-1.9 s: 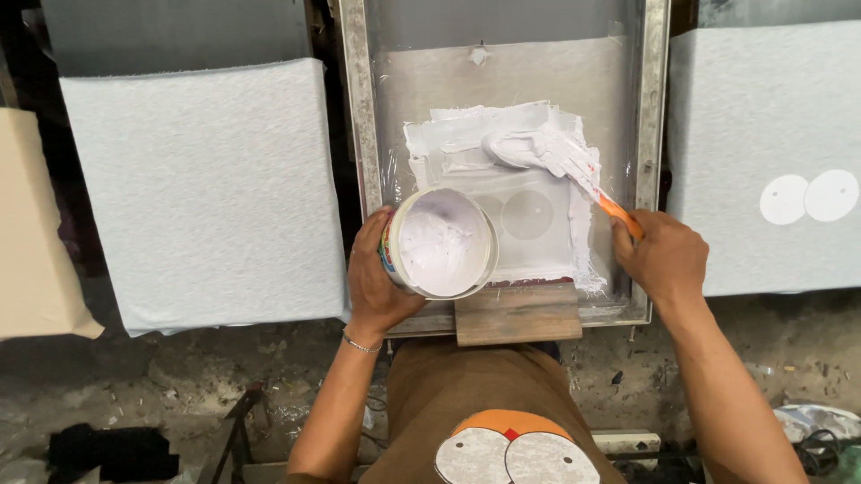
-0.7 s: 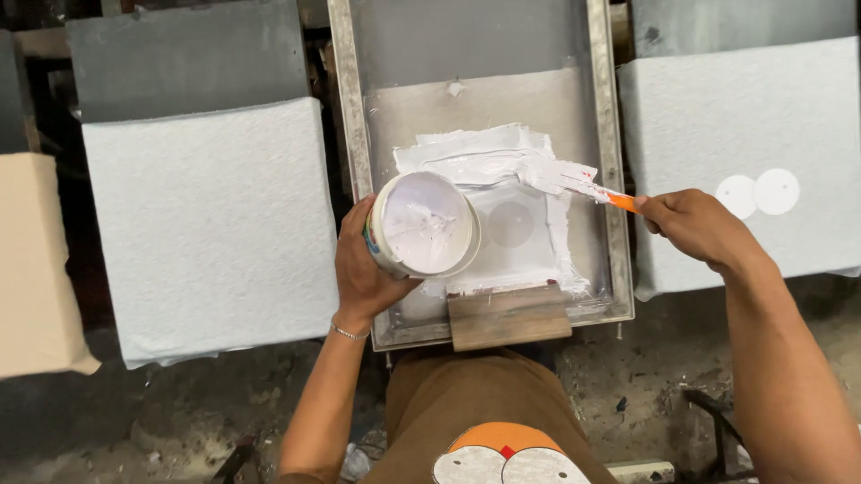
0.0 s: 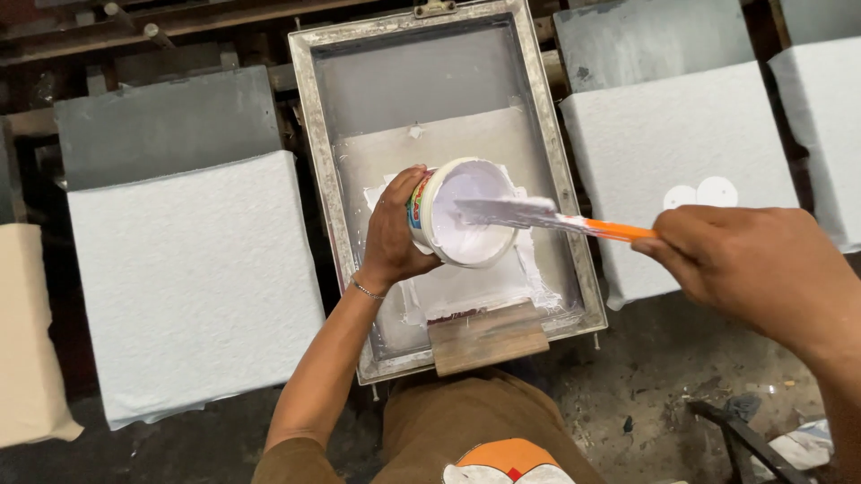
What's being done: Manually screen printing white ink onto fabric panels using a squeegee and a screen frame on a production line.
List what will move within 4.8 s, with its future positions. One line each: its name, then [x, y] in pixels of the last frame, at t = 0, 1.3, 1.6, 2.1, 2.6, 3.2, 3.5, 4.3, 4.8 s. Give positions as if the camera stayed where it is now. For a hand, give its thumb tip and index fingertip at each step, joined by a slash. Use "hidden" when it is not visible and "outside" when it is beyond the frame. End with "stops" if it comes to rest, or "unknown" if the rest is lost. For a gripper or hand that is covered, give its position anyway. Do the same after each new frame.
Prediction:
white plastic ink tub: [464, 212] [429, 224] [429, 259] [387, 234] [396, 239] [378, 275] [358, 282] [427, 204] [463, 224]
orange-handled spatula: [558, 221] [465, 273] [500, 241] [534, 214] [498, 203] [478, 239] [409, 246] [604, 158] [558, 200]
left hand: [464, 249]/[421, 178] [421, 232]/[371, 196] [412, 295]/[402, 205] [373, 286]/[365, 203] [395, 295]/[362, 217] [377, 330]/[340, 254] [355, 338]/[317, 260] [420, 259]/[392, 181] [458, 271]/[421, 199]
right hand: [652, 244]/[687, 255] [504, 289]/[510, 328] [541, 247]/[567, 271] [575, 217]/[601, 236] [530, 209]/[551, 213] [477, 262]/[472, 285] [428, 266]/[435, 296] [680, 152]/[735, 192] [627, 182]/[704, 218]

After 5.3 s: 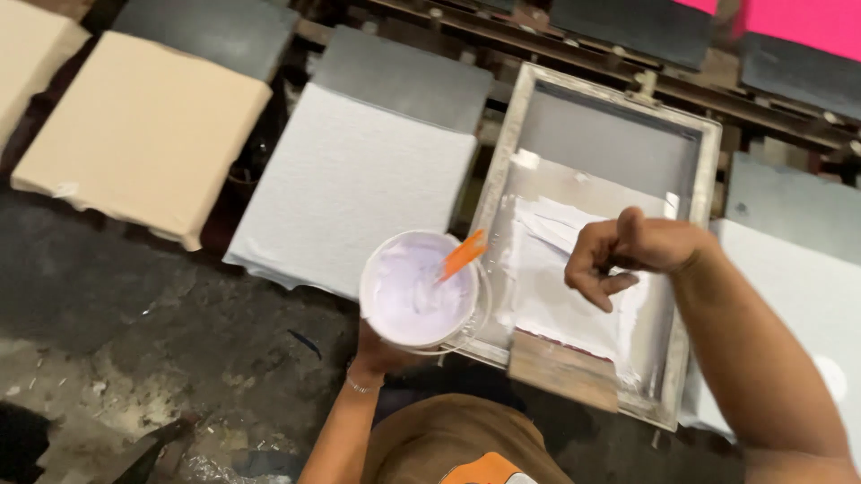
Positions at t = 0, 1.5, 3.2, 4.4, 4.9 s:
white plastic ink tub: [420, 292] outside outside outside outside
orange-handled spatula: [451, 266] outside outside outside outside
left hand: [371, 270]/[448, 264] outside outside outside outside
right hand: [627, 200]/[604, 311] outside outside unknown

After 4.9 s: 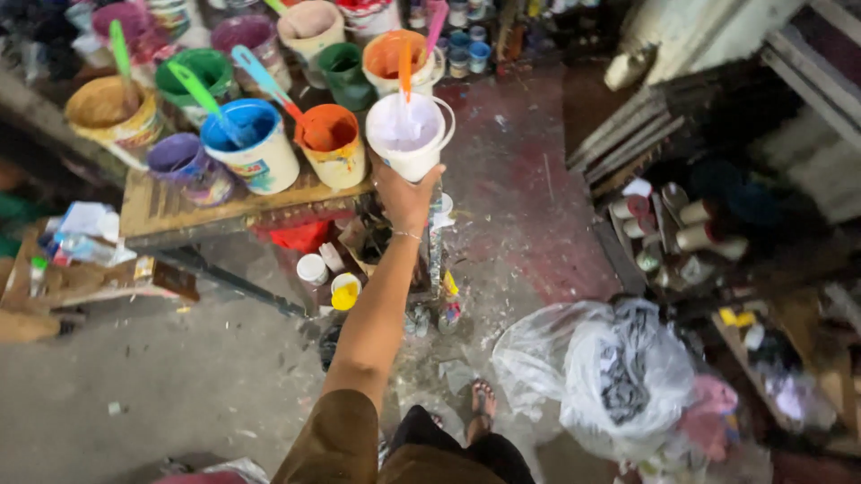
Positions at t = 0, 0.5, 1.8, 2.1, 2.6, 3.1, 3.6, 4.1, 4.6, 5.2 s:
left hand: [448, 156]/[379, 140] [472, 298]/[459, 283] unknown

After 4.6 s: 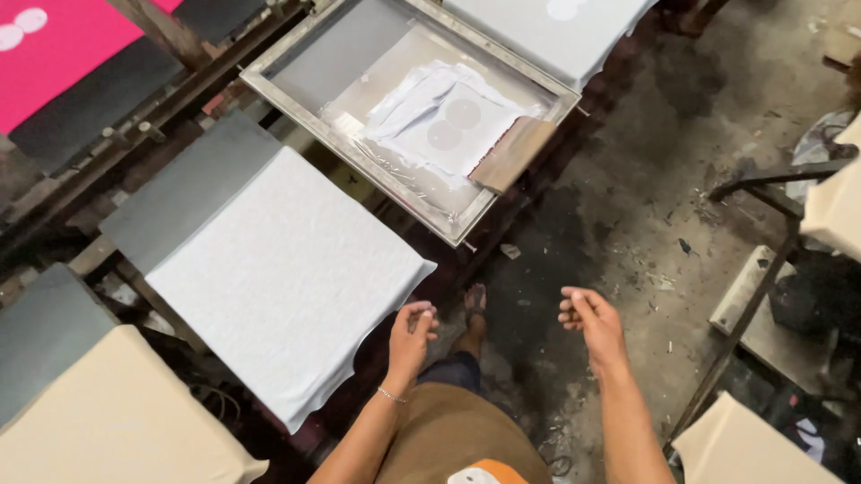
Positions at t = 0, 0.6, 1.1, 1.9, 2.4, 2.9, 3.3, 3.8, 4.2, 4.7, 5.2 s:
wooden squeegee: [513, 155] [513, 155] [513, 155] [521, 150] [506, 149] [464, 118] [455, 111] [458, 106] [498, 137] [460, 112] [506, 149]
left hand: [432, 317]/[431, 311] [484, 161]/[461, 154] [413, 179]/[411, 199] [514, 151]/[482, 143] [491, 148]/[490, 136] [431, 98]/[434, 97] [427, 96]/[431, 96] [426, 101]/[429, 93] [467, 134]/[465, 123] [433, 115]/[431, 104] [477, 146]/[472, 134]
right hand: [575, 300]/[565, 296] [576, 79]/[573, 76] [553, 68]/[552, 88] [548, 59]/[537, 58] [534, 125]/[509, 109] [466, 85]/[458, 82] [457, 75]/[451, 75] [456, 75]/[455, 72] [501, 103]/[495, 102] [462, 80]/[460, 75] [510, 115]/[502, 109]

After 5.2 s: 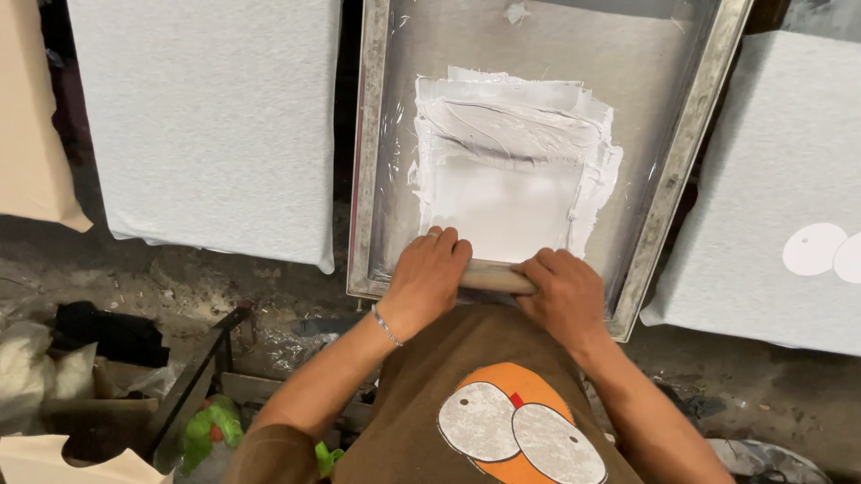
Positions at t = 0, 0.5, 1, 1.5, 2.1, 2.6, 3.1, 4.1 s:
wooden squeegee: [495, 277] [520, 207] [513, 268] [596, 244] [630, 277] [489, 254] [478, 236] [400, 181]
metal screen printing frame: [531, 114] [531, 114] [531, 114] [529, 117] [522, 136] [398, 137] [389, 107] [412, 112]
left hand: [448, 268]/[459, 255] [466, 197]/[475, 186] [467, 269]/[474, 247] [364, 218]/[364, 217] [310, 244]/[326, 223] [248, 242]/[257, 230] [260, 217]/[261, 210] [363, 176]/[366, 166]
right hand: [525, 280]/[523, 270] [545, 210]/[545, 198] [536, 274]/[539, 266] [607, 261]/[617, 263] [632, 299]/[628, 316] [503, 277]/[505, 280] [489, 259]/[493, 275] [417, 190]/[419, 179]

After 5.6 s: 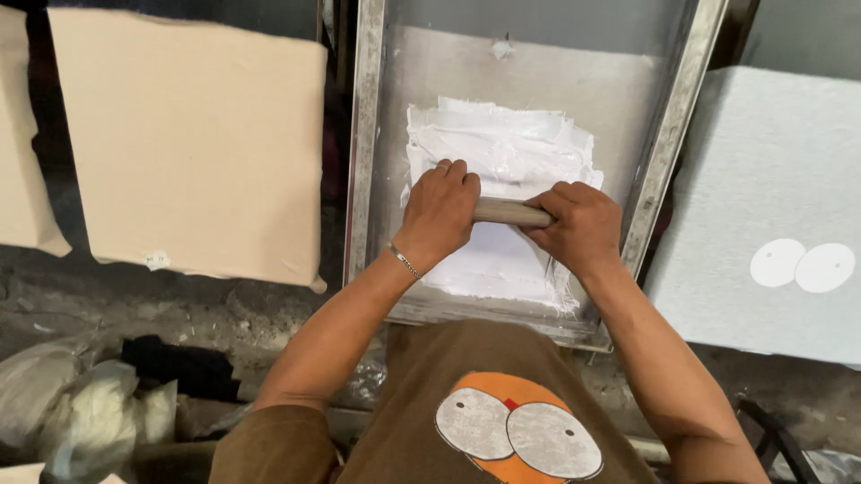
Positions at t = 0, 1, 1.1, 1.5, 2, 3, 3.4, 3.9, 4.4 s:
wooden squeegee: [509, 212] [591, 265] [596, 258] [644, 257] [585, 245] [588, 247] [523, 207] [492, 208] [492, 212]
metal screen printing frame: [525, 137] [515, 152] [520, 152] [533, 143] [483, 131] [502, 133] stops
left hand: [461, 212]/[464, 202] [362, 237]/[359, 237] [364, 234]/[362, 240] [360, 241]/[365, 241] [340, 233]/[342, 239] [361, 233]/[347, 234] [375, 211]/[351, 174] [448, 204]/[454, 195] [444, 213]/[451, 205]
right hand: [525, 222]/[531, 212] [590, 283]/[600, 286] [591, 276]/[599, 279] [630, 280]/[636, 273] [595, 267]/[603, 259] [582, 268]/[594, 264] [534, 234]/[561, 232] [510, 211]/[512, 206] [517, 225]/[513, 211]

